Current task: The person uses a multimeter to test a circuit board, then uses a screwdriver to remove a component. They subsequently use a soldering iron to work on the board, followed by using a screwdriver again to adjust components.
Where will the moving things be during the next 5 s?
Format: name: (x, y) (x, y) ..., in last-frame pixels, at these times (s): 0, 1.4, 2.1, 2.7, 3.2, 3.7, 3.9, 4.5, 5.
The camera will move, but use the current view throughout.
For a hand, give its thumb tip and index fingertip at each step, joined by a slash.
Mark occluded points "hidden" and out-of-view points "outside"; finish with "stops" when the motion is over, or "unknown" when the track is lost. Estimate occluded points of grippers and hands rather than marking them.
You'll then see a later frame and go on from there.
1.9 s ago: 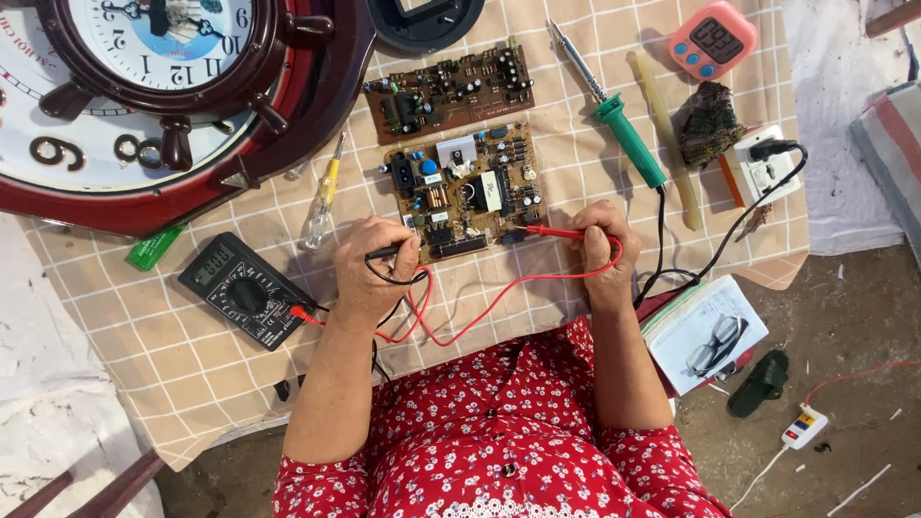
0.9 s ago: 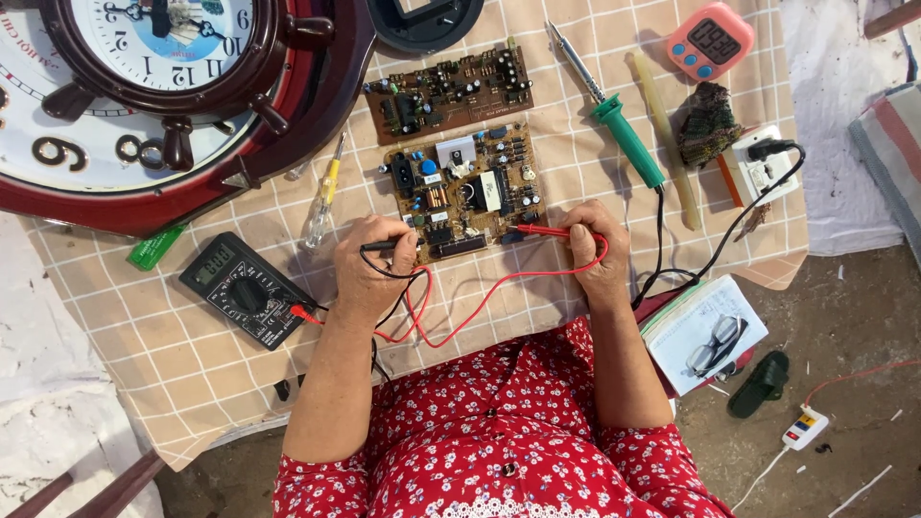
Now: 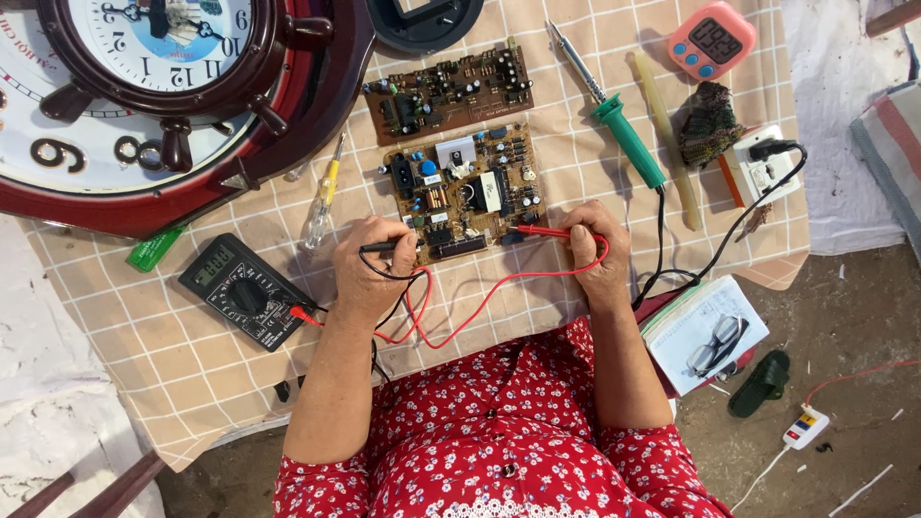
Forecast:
red multimeter probe: (544, 232) (549, 234) (555, 244) (553, 247) (590, 220) (562, 215) (557, 217) stops
left hand: (413, 232)/(410, 239) (413, 232)/(412, 240) (414, 237)/(416, 245) (412, 234)/(412, 243) (401, 225)/(405, 238) (399, 220)/(402, 232) (410, 227)/(410, 234) (421, 229)/(420, 227) (417, 219)/(409, 217)
right hand: (576, 222)/(562, 224) (581, 224)/(566, 227) (582, 233)/(567, 236) (577, 244)/(567, 244) (636, 218)/(619, 217) (593, 223)/(581, 225) (585, 231)/(574, 230) stops

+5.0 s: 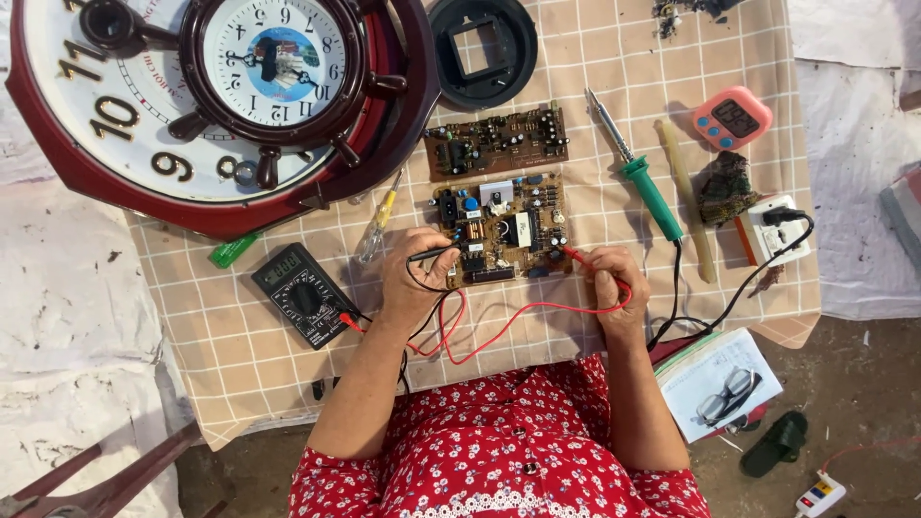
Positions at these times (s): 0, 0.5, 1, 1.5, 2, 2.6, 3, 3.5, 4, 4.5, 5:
red multimeter probe: (577, 256) (577, 257) (576, 257) (575, 255) (577, 257) (596, 253) (592, 244) (593, 238) (596, 245) (599, 254) (591, 249)
right hand: (602, 270)/(593, 269) (598, 271)/(590, 270) (593, 277)/(586, 277) (591, 276)/(582, 280) (595, 276)/(586, 277) (624, 262)/(611, 255) (620, 246)/(604, 241) (623, 231)/(608, 234) (625, 237)/(608, 240) (624, 242)/(607, 250) (625, 235)/(611, 239)

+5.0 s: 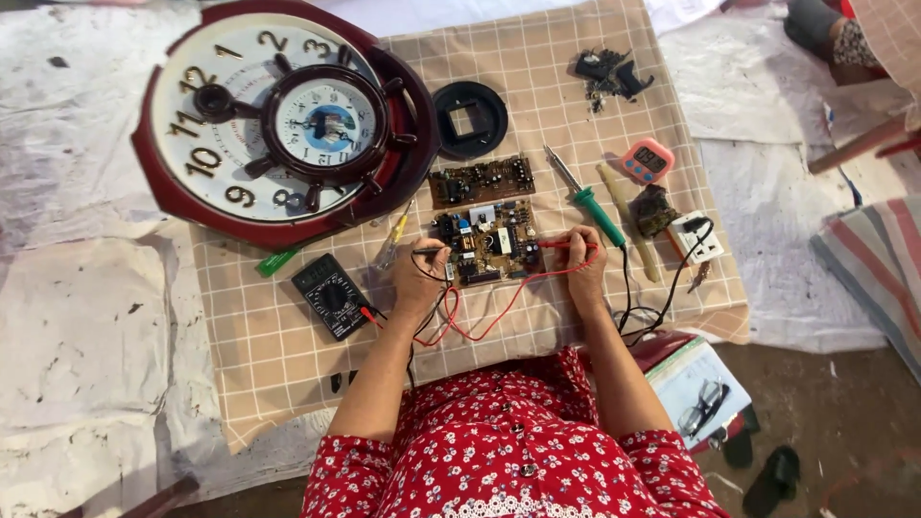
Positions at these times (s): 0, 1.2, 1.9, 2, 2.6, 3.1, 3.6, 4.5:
left hand: (451, 247)/(446, 248) (439, 220)/(438, 225) stops

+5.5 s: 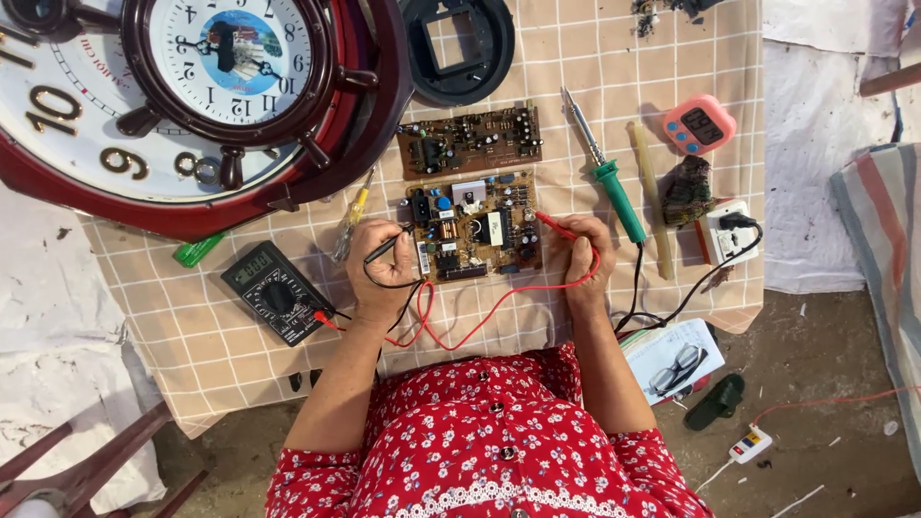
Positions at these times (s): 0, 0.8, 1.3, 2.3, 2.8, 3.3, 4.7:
black multimeter probe: (381, 249) (380, 248) (186, 357) (206, 334) (213, 325) stops
red multimeter probe: (557, 227) (557, 221) (382, 248) (318, 261) stops
yellow screwdriver with clear handle: (354, 214) (354, 214) (354, 214) (354, 214) (354, 214) (354, 214) (372, 251)
left hand: (400, 229)/(398, 233) (398, 235)/(396, 237) (196, 339)/(200, 326) (288, 293)/(263, 301) (289, 289)/(277, 293) (285, 287)/(275, 289) (378, 271)/(372, 256)
right hand: (585, 236)/(574, 228) (581, 232)/(568, 232) (379, 303)/(367, 306) (317, 352)/(289, 342) (320, 360)/(298, 345) (325, 360)/(303, 341) (558, 244)/(549, 237)

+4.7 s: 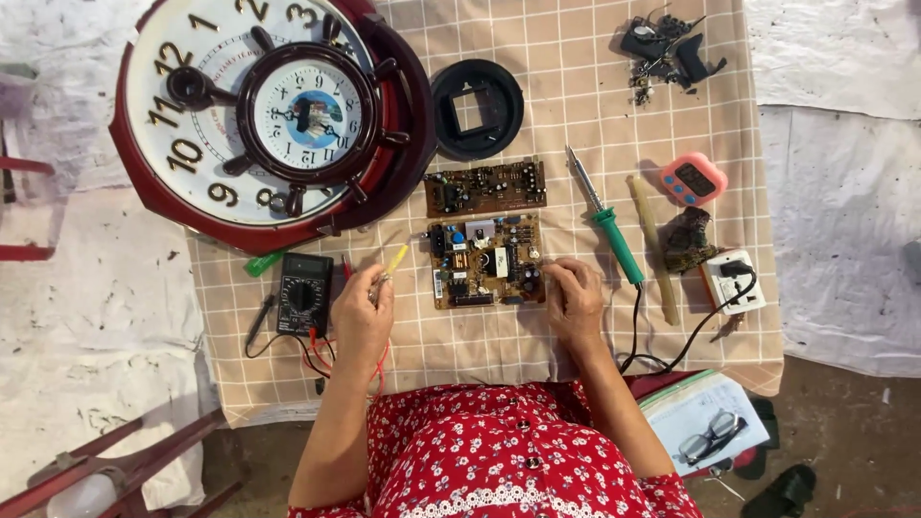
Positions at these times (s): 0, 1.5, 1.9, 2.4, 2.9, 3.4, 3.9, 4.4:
yellow screwdriver with clear handle: (389, 269) (405, 237) (402, 231) (404, 221) (410, 221) (402, 217) (401, 220) (398, 226)
left hand: (391, 286)/(387, 273) (418, 238)/(408, 227) (417, 233)/(418, 220) (428, 224)/(413, 214) (429, 225)/(415, 216) (398, 218)/(408, 181) (418, 218)/(418, 210) (422, 223)/(410, 214)

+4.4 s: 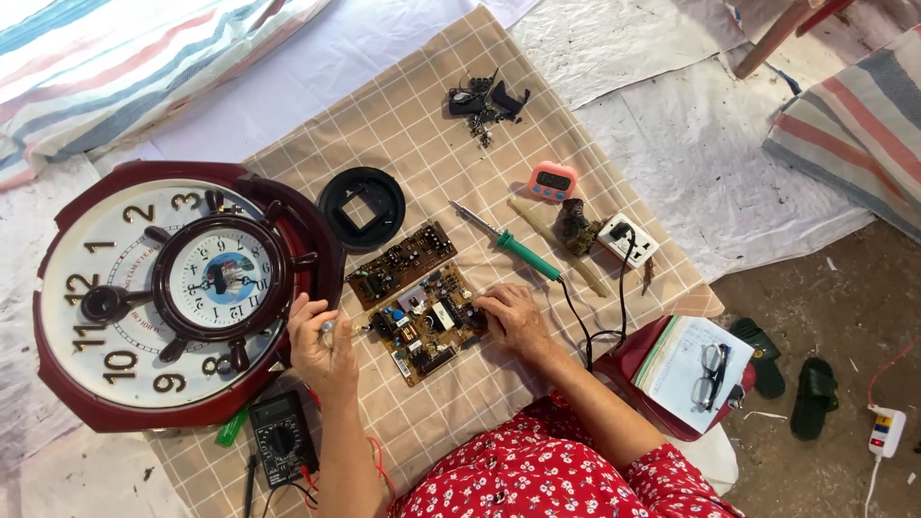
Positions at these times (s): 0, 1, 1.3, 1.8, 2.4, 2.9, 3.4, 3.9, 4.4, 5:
yellow screwdriver with clear handle: (332, 329) (329, 323) (325, 329) (328, 331) (334, 329) (333, 327) (323, 335) (316, 341) (304, 343) (362, 329)
left hand: (349, 317)/(338, 315) (325, 327)/(338, 299) (343, 314)/(340, 322) (346, 323)/(336, 320) (350, 322)/(341, 321) (339, 327)/(342, 313) (326, 338)/(329, 303) (323, 338)/(326, 318) (305, 341)/(312, 328) (371, 335)/(365, 334)

